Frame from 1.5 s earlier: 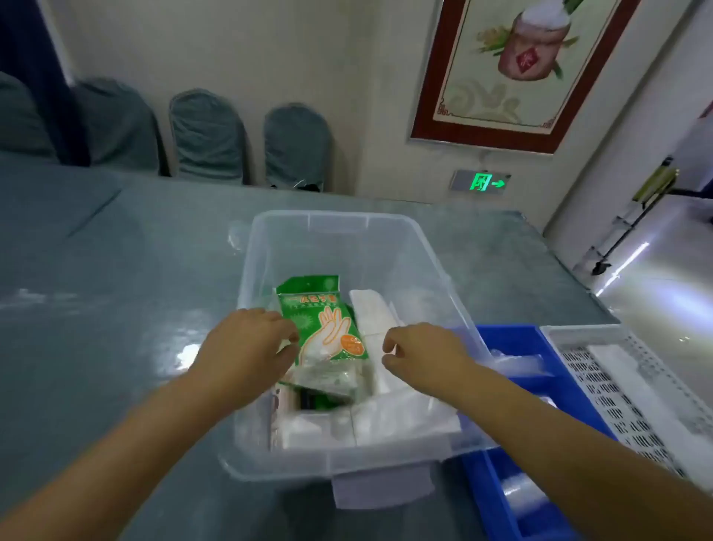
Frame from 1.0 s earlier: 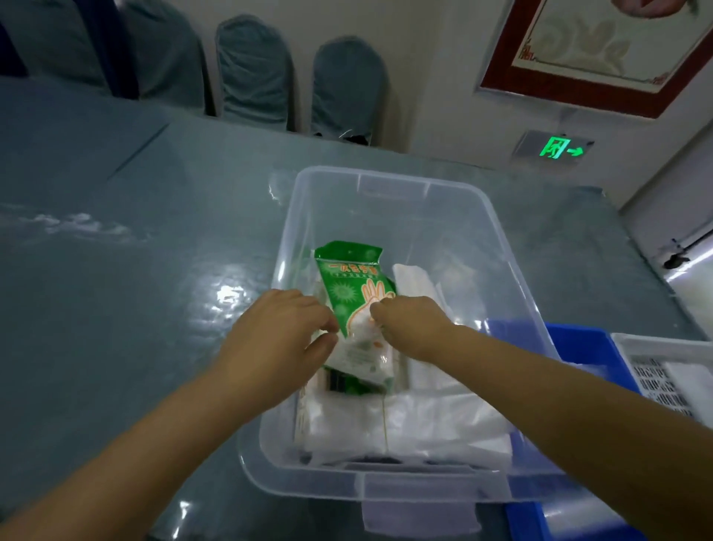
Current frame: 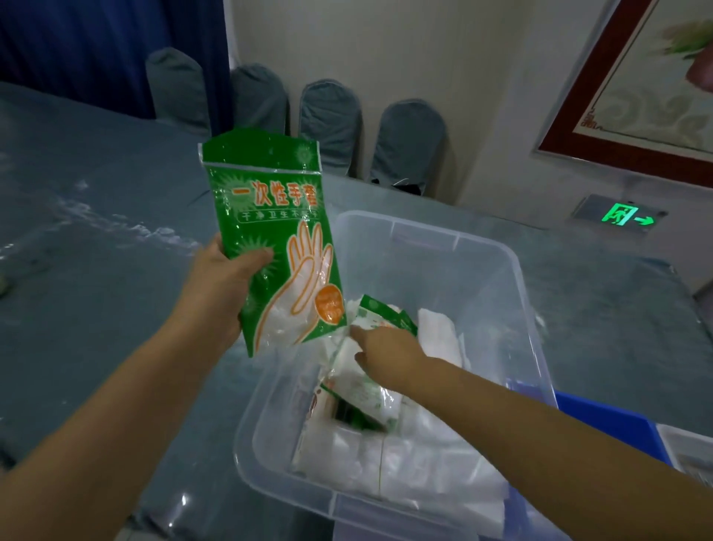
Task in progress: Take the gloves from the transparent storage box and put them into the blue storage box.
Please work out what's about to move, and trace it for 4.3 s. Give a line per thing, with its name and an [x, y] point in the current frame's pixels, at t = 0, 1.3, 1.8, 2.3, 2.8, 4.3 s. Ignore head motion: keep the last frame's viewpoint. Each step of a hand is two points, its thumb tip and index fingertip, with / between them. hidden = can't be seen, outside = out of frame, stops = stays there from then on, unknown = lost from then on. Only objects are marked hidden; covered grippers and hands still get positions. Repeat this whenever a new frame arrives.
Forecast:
green disposable glove pack: [276, 240] [400, 269] [605, 302] outside [672, 389] [632, 428]
clear plastic bag bundle: [596, 461] [596, 461] [596, 461] [596, 461] [603, 465] [630, 478]
left hand: [274, 254]/[270, 235] [388, 254]/[399, 259] [574, 291]/[567, 276] [688, 428]/[641, 396] [612, 494]/[589, 443] [528, 361]/[520, 355]
right hand: [358, 348]/[346, 329] [437, 321]/[438, 296] [584, 337]/[590, 318] outside [678, 410]/[699, 403] [598, 370]/[578, 363]

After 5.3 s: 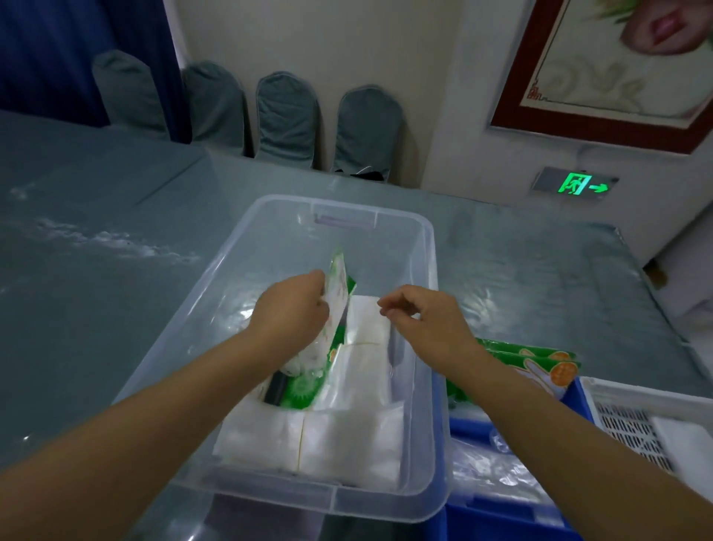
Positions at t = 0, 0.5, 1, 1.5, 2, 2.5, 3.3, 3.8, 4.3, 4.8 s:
green disposable glove pack: [329, 312] [445, 234] [639, 247] [625, 295] [585, 330] [531, 381] [555, 382] stops
clear plastic bag bundle: [534, 426] [534, 426] [534, 426] [545, 426] [532, 426] [522, 467] [528, 394] [512, 409] [526, 418] [518, 420]
left hand: [315, 295]/[314, 297] [445, 318]/[424, 325] [552, 281]/[549, 265] [544, 434]/[520, 409] [527, 434]/[507, 423] [488, 508]/[513, 491] [512, 413]/[524, 401] [499, 444]/[513, 414] [488, 443]/[508, 434] [467, 429]/[479, 422]
right hand: [391, 310]/[379, 308] [424, 267]/[426, 254] [617, 276]/[598, 261] [623, 324]/[627, 308] [601, 350]/[615, 347] [552, 374]/[535, 361] [560, 412]/[553, 397] [550, 412]/[524, 384] [559, 433]/[545, 404] [554, 423]/[543, 399]

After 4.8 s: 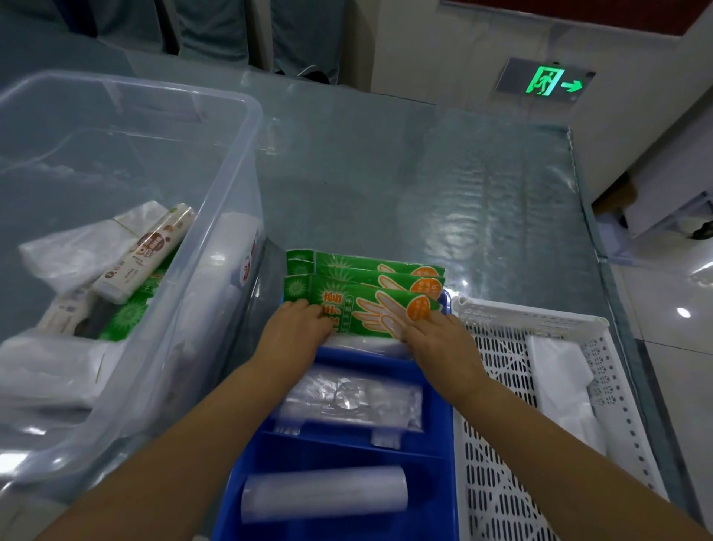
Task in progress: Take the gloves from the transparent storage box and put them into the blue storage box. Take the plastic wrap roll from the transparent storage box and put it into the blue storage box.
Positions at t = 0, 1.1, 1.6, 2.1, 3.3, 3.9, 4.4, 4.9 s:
green disposable glove pack: [363, 279] [367, 280] [382, 280] stops
green disposable glove pack: [363, 264] [365, 266] [385, 266] stops
labeled plastic wrap roll: [145, 253] [145, 253] [145, 253] [145, 253] [145, 253] [124, 252] [155, 247] [11, 226]
small white banded bag bundle: [89, 248] [89, 248] [89, 248] [89, 248] [89, 248] [89, 248] [89, 248] [75, 245]
left hand: [305, 357]/[315, 349] [306, 289]/[288, 258] [320, 337]/[337, 320] [329, 382]/[355, 359] [151, 322]/[145, 320] outside outside outside
right hand: [408, 348]/[396, 322] [445, 270]/[436, 270] [418, 320]/[419, 315] [400, 372]/[391, 359] [283, 289]/[296, 304] [88, 244]/[101, 244] [82, 261]/[142, 246] outside

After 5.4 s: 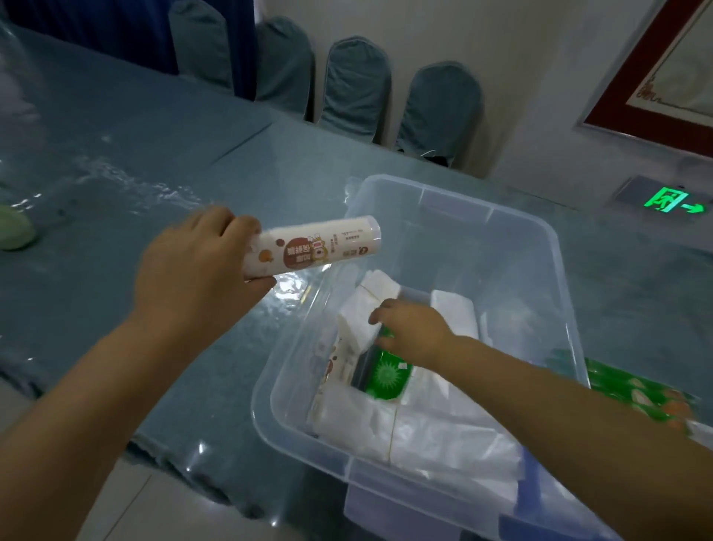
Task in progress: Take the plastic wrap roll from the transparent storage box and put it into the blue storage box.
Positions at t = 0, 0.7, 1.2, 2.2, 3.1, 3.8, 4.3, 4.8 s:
labeled plastic wrap roll: [303, 249] [314, 253] [311, 252] outside outside outside outside outside
labeled plastic wrap roll: [336, 370] [336, 370] [347, 347] outside outside outside stops
small white banded bag bundle: [368, 309] [386, 302] [402, 331] stops
left hand: [257, 286]/[242, 240] [273, 291]/[253, 248] [277, 291]/[256, 250] [708, 511]/[672, 436] outside outside outside outside
right hand: [374, 341]/[370, 316] [349, 341]/[355, 317] [344, 317]/[360, 289] outside outside outside outside outside

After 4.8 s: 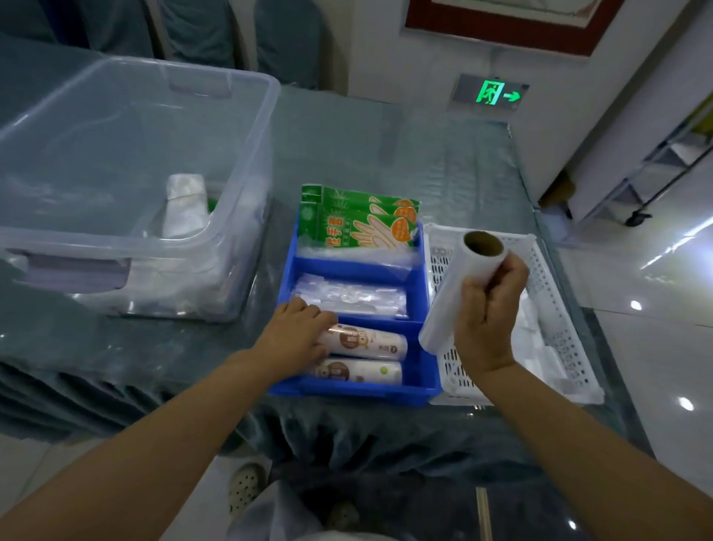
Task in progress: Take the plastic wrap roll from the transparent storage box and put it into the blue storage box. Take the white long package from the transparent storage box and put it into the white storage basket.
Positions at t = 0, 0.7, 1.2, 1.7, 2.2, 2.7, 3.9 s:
labeled plastic wrap roll: [354, 340] [332, 331] stops
unlabeled plastic wrap roll: [461, 292] [363, 319] [330, 339] [348, 347] stops
long white banded bag bundle: [165, 264] [165, 264] [165, 264] [165, 264] [165, 264] [157, 255] [236, 117]
left hand: [327, 349]/[335, 319] [257, 294]/[269, 291] [172, 214]/[182, 209] [21, 110]/[33, 113] [22, 141]/[39, 145] [23, 139]/[39, 148] [236, 188]/[233, 194]
right hand: [469, 271]/[484, 251] [321, 324]/[318, 289] [287, 345]/[287, 317] [195, 109]/[211, 131] [162, 207]/[183, 211] [139, 246]/[155, 244] [252, 109]/[247, 96]

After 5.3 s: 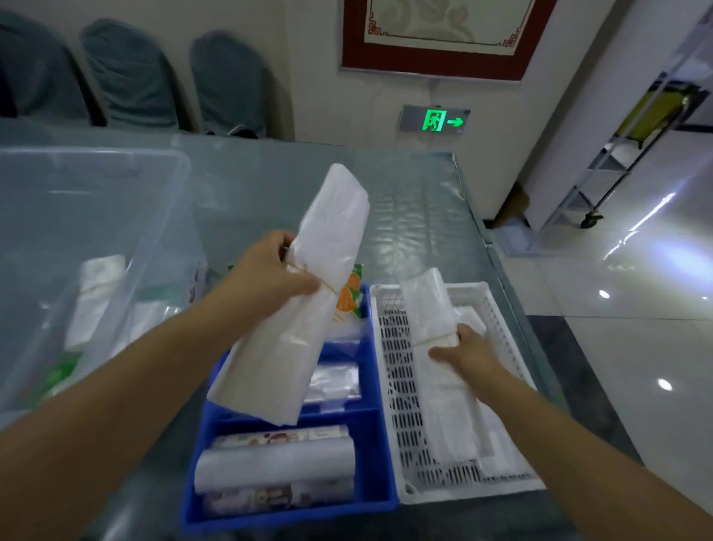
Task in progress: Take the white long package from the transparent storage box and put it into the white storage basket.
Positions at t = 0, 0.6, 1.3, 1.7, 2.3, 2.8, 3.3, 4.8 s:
long white banded bag bundle: [443, 366] [415, 393] [401, 377] stops
long white banded bag bundle: [299, 299] [320, 333] [426, 320] [430, 342] [439, 363] [476, 376] [466, 378] [476, 400]
loose folded white bags: [496, 418] [496, 418] hidden hidden [511, 374] [546, 369] [552, 370] [442, 377]
left hand: [321, 282]/[307, 252] [340, 319]/[321, 290] [445, 332]/[419, 271] [433, 345]/[423, 333] [445, 360]/[435, 349] [498, 395]/[470, 343] [512, 430]/[502, 389] [442, 425]/[439, 396]
right hand: [428, 353]/[435, 336] [404, 386]/[412, 346] [427, 300]/[426, 293] [466, 306]/[446, 307] [482, 368]/[487, 371] [526, 361]/[535, 364] [525, 359]/[536, 363] [407, 341]/[393, 317]

